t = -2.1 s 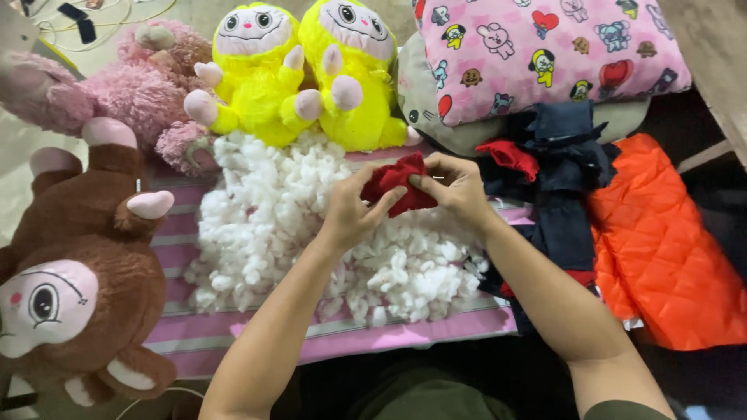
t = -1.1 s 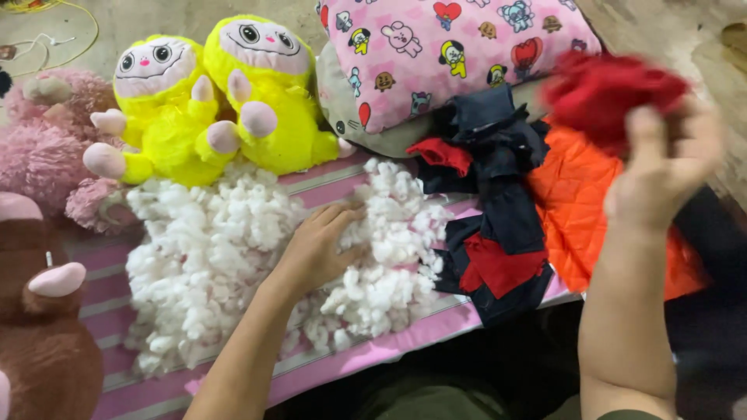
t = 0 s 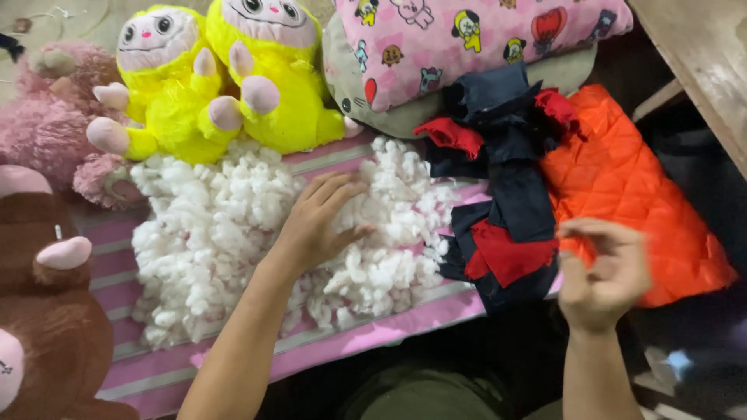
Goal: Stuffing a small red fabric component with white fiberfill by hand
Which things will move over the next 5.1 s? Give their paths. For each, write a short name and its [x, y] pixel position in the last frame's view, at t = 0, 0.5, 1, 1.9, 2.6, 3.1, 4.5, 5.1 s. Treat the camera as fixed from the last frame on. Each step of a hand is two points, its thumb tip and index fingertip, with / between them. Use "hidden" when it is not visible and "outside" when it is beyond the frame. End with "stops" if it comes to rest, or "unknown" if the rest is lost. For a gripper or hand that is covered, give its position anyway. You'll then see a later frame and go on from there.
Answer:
smaller heap of white fiberfill: [379, 233] [372, 210] [353, 219] [351, 233] [348, 247] stops
left hand: [372, 229]/[364, 187] [392, 269]/[410, 246] [403, 227]/[415, 205] [319, 197]/[316, 185] [309, 207]/[306, 192] [297, 199]/[297, 191] [283, 193]/[290, 180] [289, 193]/[292, 182]
right hand: [568, 250]/[587, 229] [477, 269]/[477, 260] [446, 260]/[451, 242] [354, 199]/[357, 202] [312, 206]/[303, 183] [318, 192]/[312, 187] [322, 177]/[320, 176] [319, 175]/[310, 174]

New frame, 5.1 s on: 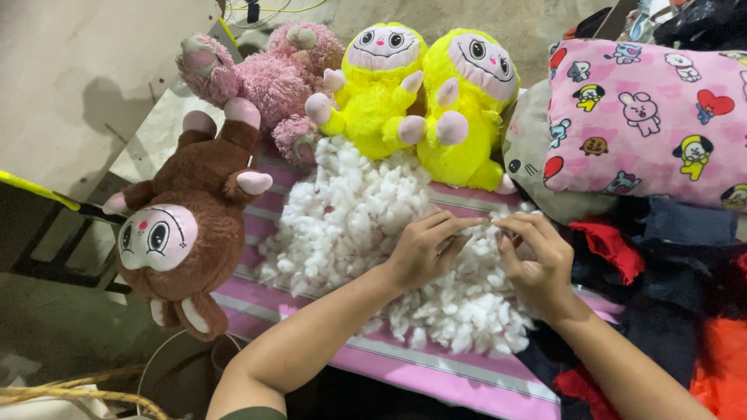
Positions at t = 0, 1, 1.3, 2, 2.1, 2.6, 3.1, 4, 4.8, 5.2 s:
smaller heap of white fiberfill: [467, 289] [472, 292] [477, 286] stops
left hand: [470, 232]/[478, 224] [471, 241]/[491, 231] [476, 245]/[491, 230] [480, 242]/[490, 227] [482, 242]/[491, 228] [487, 243]/[495, 228] [485, 249]/[492, 229] [497, 252]/[500, 250] [501, 264]/[514, 266] [501, 255]/[508, 248]
right hand: [500, 228]/[495, 224] [519, 297]/[513, 251] [550, 278]/[549, 237] [563, 269]/[563, 251] [557, 265]/[567, 251] [549, 264]/[551, 258] [547, 261]/[554, 263] [552, 263]/[548, 259] [521, 264]/[521, 261] [544, 254]/[555, 265]

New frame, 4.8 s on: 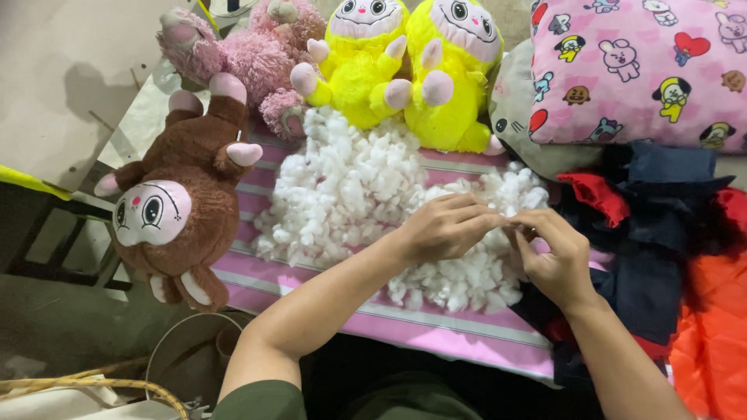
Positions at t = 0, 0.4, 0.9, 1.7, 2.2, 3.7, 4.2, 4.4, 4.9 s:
left hand: [490, 220]/[502, 221] [489, 213]/[496, 206] [486, 212]/[490, 197] [493, 214]/[494, 201] [522, 219]/[539, 183] [483, 227]/[499, 188] [476, 205]/[494, 184] [462, 203]/[477, 169] [383, 213]/[358, 166]
right hand: [510, 223]/[510, 220] [532, 211]/[542, 221] [546, 222]/[545, 208] [567, 205]/[569, 193] [533, 204]/[530, 204] [572, 200]/[575, 190] [543, 213]/[546, 193] [528, 201]/[531, 188] [482, 231]/[484, 202]

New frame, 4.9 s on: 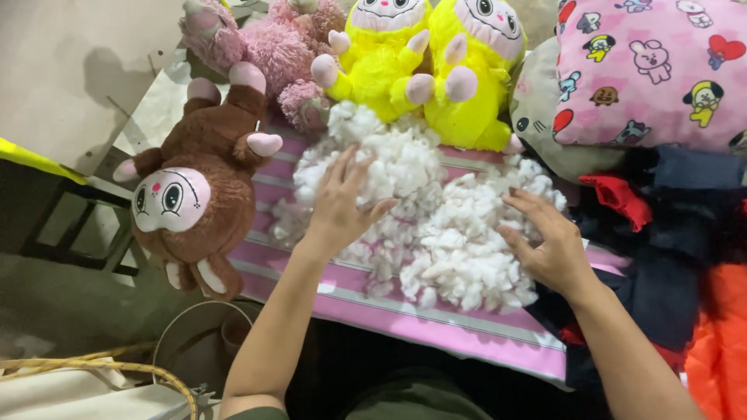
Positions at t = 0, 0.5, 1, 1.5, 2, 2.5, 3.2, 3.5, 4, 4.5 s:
smaller heap of white fiberfill: [476, 239] [469, 240] [469, 235] [465, 234] [474, 226] [479, 226] [477, 225] [475, 220] [480, 221] [498, 219]
left hand: [397, 205]/[375, 157] [353, 225]/[310, 190] [361, 223]/[321, 187] [482, 339]/[511, 325] [483, 307]/[496, 282] [517, 321]/[519, 263] [520, 321]/[538, 309] [469, 277]/[471, 276] [485, 294]/[491, 288] [476, 293]/[479, 275]
right hand: [498, 227]/[502, 198] [483, 305]/[484, 212] [475, 274]/[477, 206] [481, 268]/[484, 205] [538, 228]/[554, 190] [564, 299]/[581, 262] [525, 308]/[535, 270] [538, 293]/[539, 280] [522, 298]/[527, 284] [534, 300]/[539, 286]

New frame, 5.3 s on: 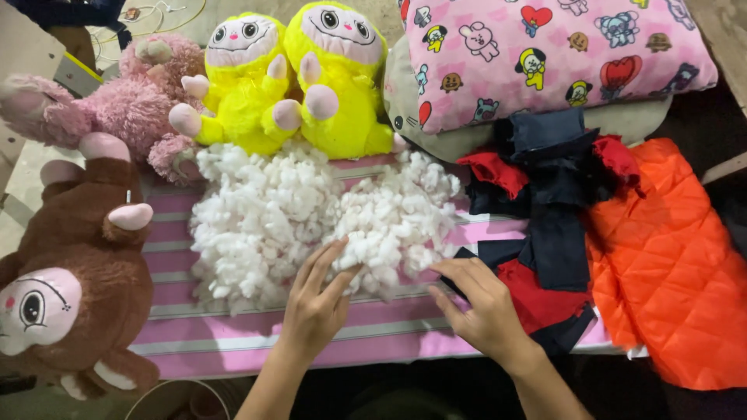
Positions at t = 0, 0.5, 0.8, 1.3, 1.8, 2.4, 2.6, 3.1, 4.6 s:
smaller heap of white fiberfill: [391, 222] [386, 228] [376, 230] [374, 235] [377, 225] [398, 224] [396, 234] [391, 248] [378, 256]
left hand: [344, 285]/[360, 267] [350, 305]/[343, 272] [322, 335]/[310, 295] [293, 317]/[295, 301] [307, 310]/[304, 305] [426, 236]/[412, 230] [439, 212]/[444, 177] [435, 218]/[447, 194] [414, 210]/[424, 181]
right hand: [432, 294]/[432, 267] [383, 320]/[371, 304] [384, 315]/[370, 296] [382, 315]/[368, 295] [342, 326]/[327, 283] [471, 308]/[464, 287] [468, 313]/[467, 292] [504, 312]/[500, 290] [537, 295]/[541, 282]

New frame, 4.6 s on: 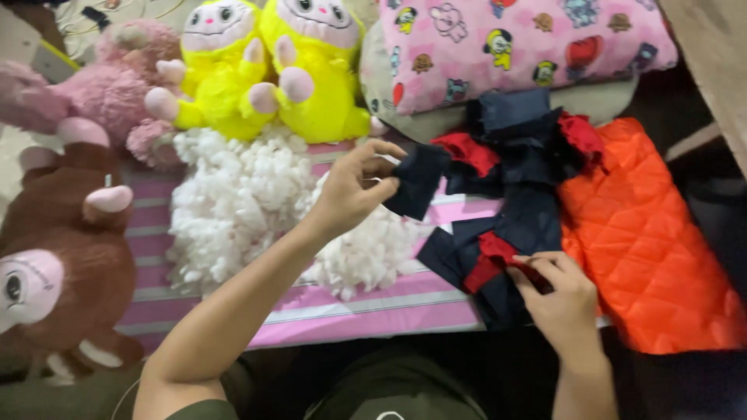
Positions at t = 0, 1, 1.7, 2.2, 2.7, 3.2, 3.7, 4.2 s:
small navy fabric pouch: [417, 181] [336, 177] [319, 170] [325, 174] [321, 177] [312, 178] [293, 164] [298, 161]
left hand: [392, 188]/[401, 159] [329, 190]/[315, 161] [300, 169]/[297, 169] [304, 181]/[308, 186] [317, 182]/[319, 181] [310, 179]/[312, 172] [280, 172]/[294, 159] [288, 173]/[305, 160]
right hand: [514, 273]/[518, 260] [355, 173]/[347, 157] [340, 173]/[358, 166] [324, 190]/[323, 182] [327, 191]/[329, 194] [327, 195]/[327, 191] [338, 188]/[326, 185] [333, 203]/[329, 194]

